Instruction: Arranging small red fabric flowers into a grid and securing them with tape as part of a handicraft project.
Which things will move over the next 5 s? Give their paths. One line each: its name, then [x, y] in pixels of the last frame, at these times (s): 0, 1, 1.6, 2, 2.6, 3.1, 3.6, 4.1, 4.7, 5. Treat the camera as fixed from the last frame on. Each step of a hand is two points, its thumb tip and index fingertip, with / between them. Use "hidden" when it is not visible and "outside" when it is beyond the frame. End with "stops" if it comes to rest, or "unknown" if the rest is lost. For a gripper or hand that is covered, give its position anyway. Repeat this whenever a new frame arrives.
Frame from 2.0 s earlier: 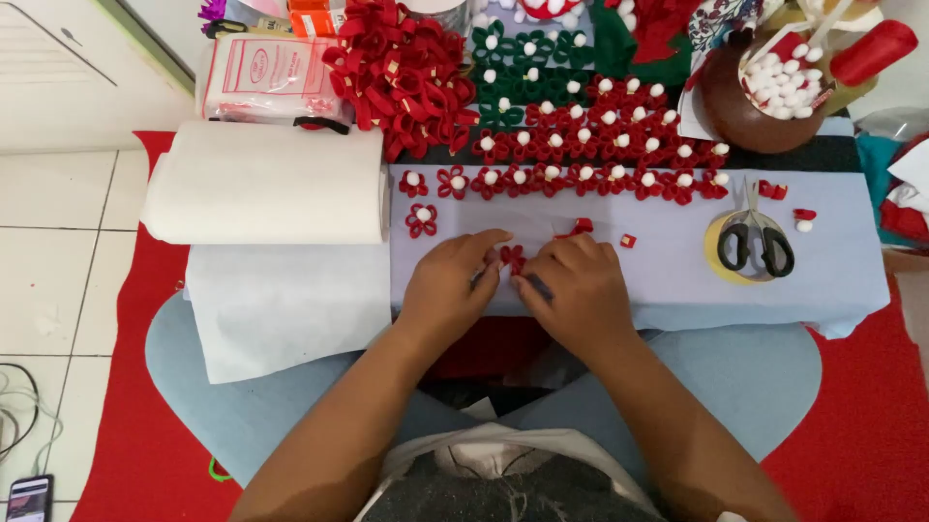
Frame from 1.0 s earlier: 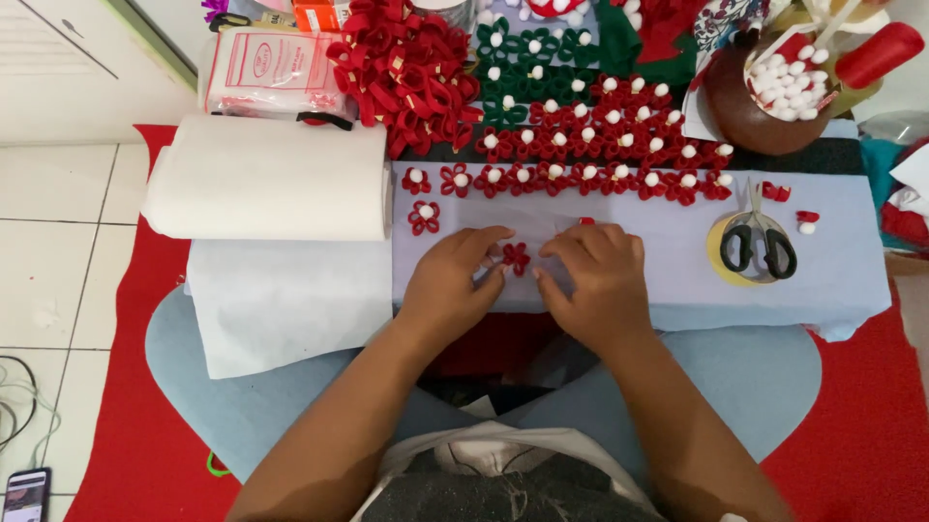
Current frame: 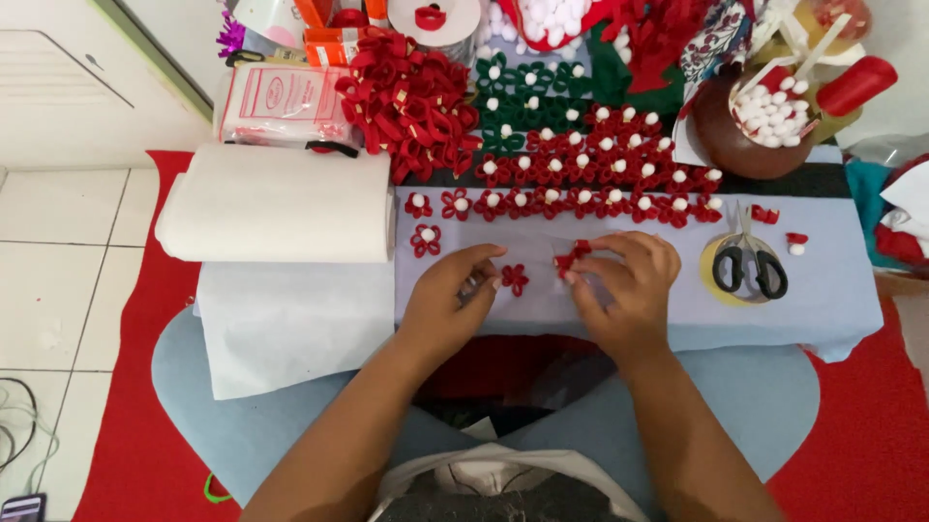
left hand: [491, 284]/[500, 254] [498, 288]/[517, 269] [496, 292]/[512, 277] [496, 294]/[511, 275] [496, 290]/[511, 273] [499, 297]/[513, 277] [500, 294]/[513, 278] [501, 296]/[515, 281] [563, 350]/[580, 323] [569, 357]/[584, 339]
right hand: [565, 266]/[576, 271] [658, 259]/[650, 263] [647, 282]/[640, 284] [649, 287]/[639, 289] [647, 291]/[636, 294] [732, 249]/[724, 245] [807, 126]/[807, 109] [789, 97]/[786, 91] [567, 369]/[560, 347] [653, 335]/[662, 312]

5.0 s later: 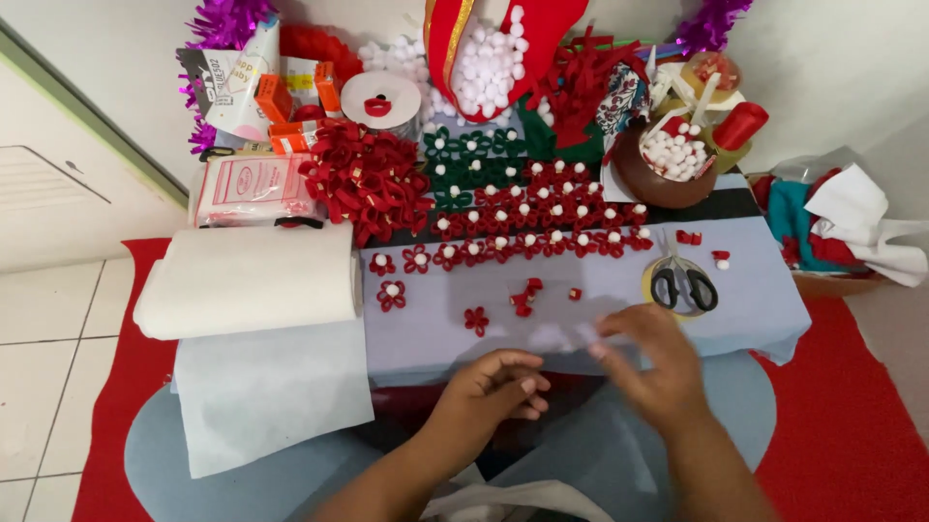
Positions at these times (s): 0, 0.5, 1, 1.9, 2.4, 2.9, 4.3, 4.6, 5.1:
black-handled scissors: [678, 274] [673, 274] [650, 298] [595, 392] [580, 340] [546, 356] [571, 282] [557, 284] [612, 227]
yellow tape roll: [674, 287] [674, 287] [671, 287] [482, 353] [487, 349] [466, 318] [493, 270] [497, 280] [517, 264]
left hand: [526, 382]/[539, 364] [540, 409]/[555, 392] [543, 424]/[561, 409] [514, 394]/[523, 383] [485, 379]/[482, 381] [486, 363]/[484, 371] [502, 310]/[482, 322] [504, 314]/[503, 322] [513, 303]/[510, 312]
right hand: [596, 352]/[601, 331] [668, 294]/[690, 264] [653, 321]/[659, 279] [536, 412]/[577, 358] [524, 385]/[558, 310] [497, 389]/[530, 329] [530, 275]/[559, 254] [528, 271]/[544, 259] [554, 248]/[607, 205]

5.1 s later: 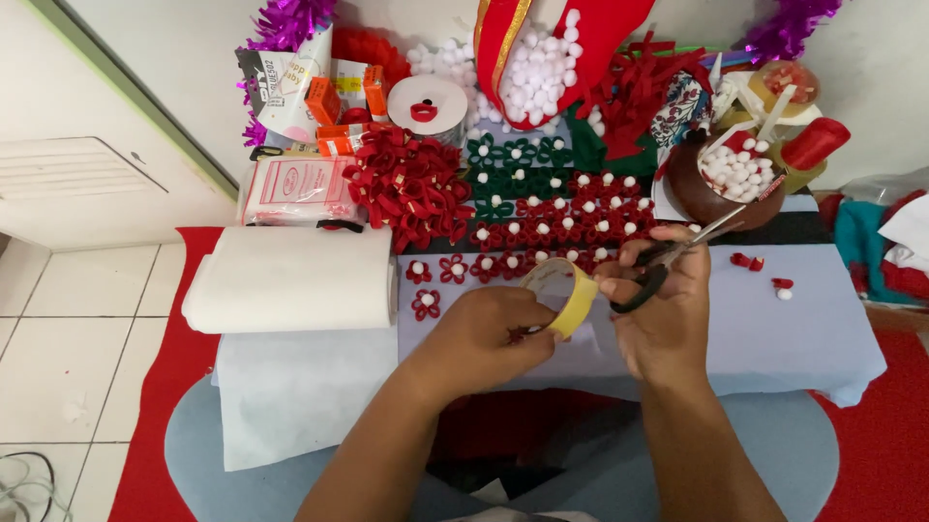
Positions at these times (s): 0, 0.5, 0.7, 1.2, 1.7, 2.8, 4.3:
black-handled scissors: [665, 258] [584, 311] [569, 311] [569, 308] [566, 313] [569, 308] [680, 293]
yellow tape roll: [560, 297] [509, 267] [508, 268] [514, 273] [510, 269] [511, 270] [588, 324]
small piece of yellow tape: hidden hidden hidden hidden hidden [538, 261] [708, 241]
left hand: [553, 334]/[549, 343] [498, 294]/[497, 297] [492, 294]/[494, 301] [500, 302]/[498, 305] [494, 295]/[495, 307] [493, 294]/[496, 300] [548, 336]/[555, 343]
right hand: [599, 277]/[660, 234] [562, 350]/[575, 283] [549, 344]/[568, 288] [553, 343]/[567, 290] [545, 337]/[562, 279] [556, 330]/[558, 284] [624, 338]/[647, 273]

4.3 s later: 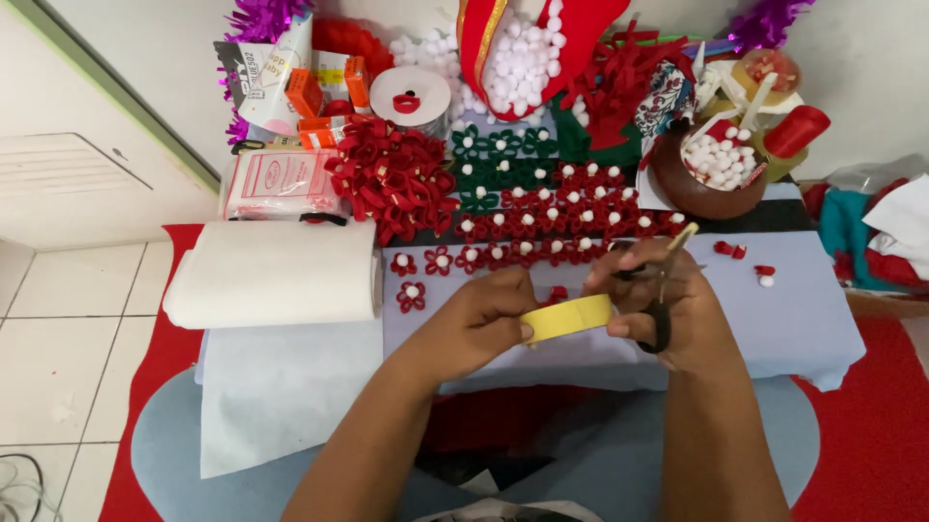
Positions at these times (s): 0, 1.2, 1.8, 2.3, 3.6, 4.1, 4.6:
black-handled scissors: [660, 284] [578, 295] [570, 301] [570, 300] [611, 298] [616, 291] [603, 287]
yellow tape roll: [568, 316] [727, 308] stops
small piece of yellow tape: [688, 231] [533, 275] [527, 281] [529, 274] [558, 294] stops
left hand: [529, 329]/[536, 336] [519, 274]/[522, 268] [514, 275]/[521, 271] [516, 269]/[523, 262] [547, 293]/[553, 289] [541, 295]/[548, 297] [543, 300]/[550, 299]
right hand: [607, 329]/[628, 264] [583, 306]/[561, 265] [572, 307]/[552, 266] [544, 325]/[560, 272] [571, 296]/[616, 262] [574, 297]/[618, 260] [567, 298]/[602, 254]

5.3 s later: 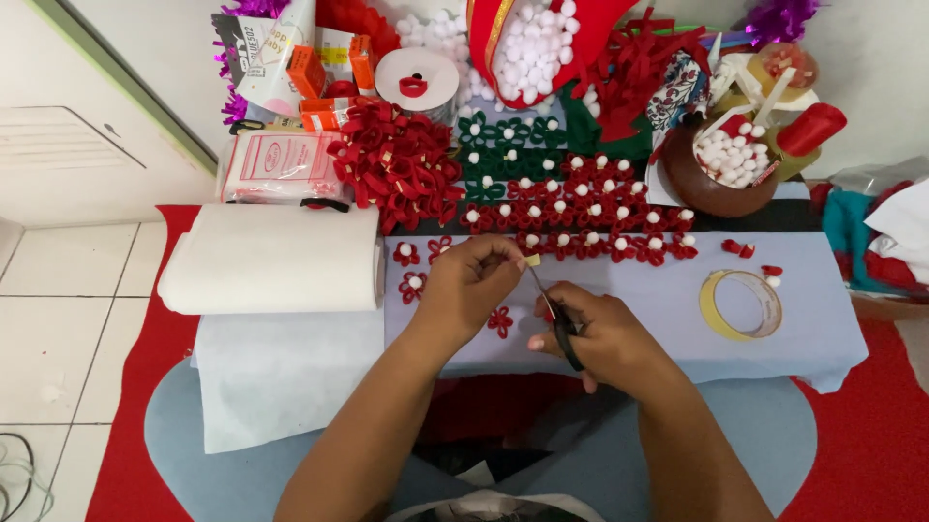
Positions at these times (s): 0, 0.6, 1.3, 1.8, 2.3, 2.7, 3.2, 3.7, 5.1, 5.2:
black-handled scissors: [556, 318] [556, 313] [759, 273] [754, 299] [743, 311] [776, 306] [767, 312] [757, 319] stops
small piece of yellow tape: [531, 261] [533, 261] [531, 245] [519, 247] [508, 243] [501, 257] [505, 290] [513, 307] [507, 330] [507, 330]
left hand: [518, 267]/[526, 267] [519, 269]/[529, 268] [506, 251]/[522, 244] [500, 252]/[516, 245] [488, 249]/[506, 240] [474, 266]/[492, 254] [476, 300]/[501, 292] [495, 312]/[516, 299] [505, 326]/[516, 303] [506, 324]/[516, 301]
right hand: [533, 351]/[541, 316] [529, 343]/[533, 316] [720, 289]/[756, 271] [760, 329]/[763, 280] [739, 344]/[750, 285] [778, 333]/[797, 292] [725, 308]/[732, 280] [523, 308]/[522, 296] [516, 320]/[515, 323] [515, 320]/[516, 323]

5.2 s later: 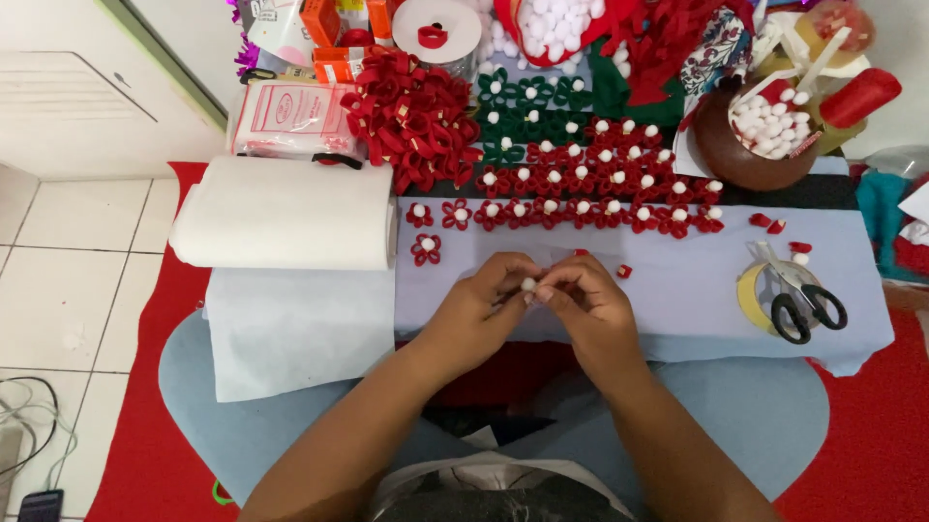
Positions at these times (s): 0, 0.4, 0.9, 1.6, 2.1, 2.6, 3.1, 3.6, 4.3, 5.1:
small white pom-pom: [528, 286] [528, 289] [525, 288] [516, 278] [516, 277] [522, 280] [537, 296] [543, 297] [539, 289] [553, 285]
small piece of yellow tape: [528, 297] [529, 299] [526, 299] hidden hidden hidden hidden [543, 296] [541, 289] [553, 283]
left hand: [528, 291]/[539, 268] [530, 289]/[538, 270] [528, 291]/[533, 271] [516, 283]/[520, 267] [518, 282]/[517, 269] [532, 287]/[523, 272] [537, 298]/[535, 293] [546, 309]/[538, 280] [541, 298]/[541, 281] [559, 312]/[554, 270]
right hand: [537, 288]/[538, 291] [538, 286]/[536, 288] [540, 286]/[533, 282] [535, 292]/[523, 274] [534, 295]/[523, 271] [545, 294]/[548, 247] [550, 292]/[537, 290] [553, 295]/[544, 293] [559, 292]/[539, 282] [565, 281]/[548, 276]

